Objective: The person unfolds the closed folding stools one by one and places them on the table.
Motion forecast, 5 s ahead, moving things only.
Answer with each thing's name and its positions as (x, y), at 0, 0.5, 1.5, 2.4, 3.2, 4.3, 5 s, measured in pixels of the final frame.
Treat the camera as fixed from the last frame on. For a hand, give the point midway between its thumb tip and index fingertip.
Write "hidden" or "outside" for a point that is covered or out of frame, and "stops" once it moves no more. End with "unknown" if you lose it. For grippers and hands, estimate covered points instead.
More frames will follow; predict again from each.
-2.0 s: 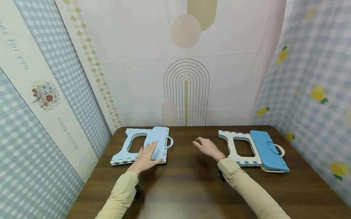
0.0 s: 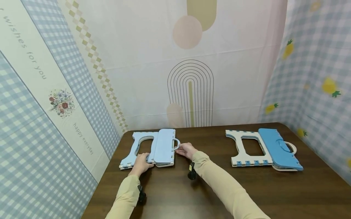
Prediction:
light blue and white folding stool: (151, 148) (152, 150) (167, 143) (172, 137) (172, 144) (164, 147) (162, 147)
left hand: (153, 159) (154, 162) (171, 155) (178, 149) (179, 155) (173, 159) (170, 159)
right hand: (178, 145) (180, 147) (194, 127) (187, 108) (175, 110) (167, 115) (163, 114)

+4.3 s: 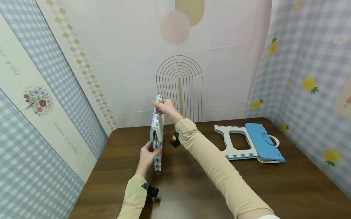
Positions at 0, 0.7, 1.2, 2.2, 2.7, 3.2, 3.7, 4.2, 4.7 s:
left hand: (161, 145) (159, 145) (158, 145) (159, 145) (158, 145) (156, 146) (155, 146) (152, 146) (148, 146)
right hand: (155, 105) (151, 105) (148, 105) (164, 142) (157, 148) (156, 148) (161, 147) (165, 146) (165, 145)

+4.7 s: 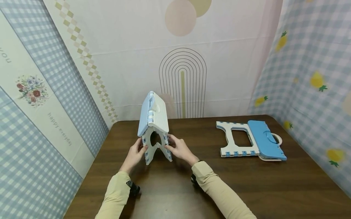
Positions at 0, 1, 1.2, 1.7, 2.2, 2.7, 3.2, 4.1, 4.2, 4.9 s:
left hand: (149, 141) (145, 140) (145, 140) (144, 139) (128, 114) (148, 110) (148, 111) (150, 115) stops
right hand: (166, 141) (169, 140) (169, 140) (169, 141) (173, 112) (155, 106) (158, 108) (159, 115) stops

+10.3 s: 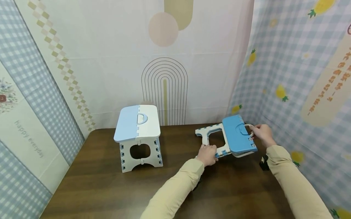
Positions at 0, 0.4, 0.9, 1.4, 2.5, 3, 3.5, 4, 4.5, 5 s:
bright blue and white folding stool: (228, 139) (228, 134) (227, 132) (224, 130) (218, 127) (218, 127) (217, 127) (217, 127) stops
left hand: (217, 156) (219, 155) (222, 152) (224, 150) (221, 147) (222, 147) (222, 147) (222, 147) (217, 146) (212, 145)
right hand: (251, 128) (250, 118) (245, 112) (240, 106) (224, 102) (222, 102) (232, 126) (222, 139) (224, 138) (226, 136)

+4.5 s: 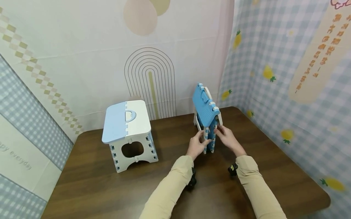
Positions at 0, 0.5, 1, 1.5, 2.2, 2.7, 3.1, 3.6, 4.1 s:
left hand: (210, 135) (205, 135) (202, 135) (198, 134) (181, 111) (205, 102) (204, 104) unknown
right hand: (215, 126) (217, 125) (220, 124) (222, 123) (229, 102) (213, 100) stops

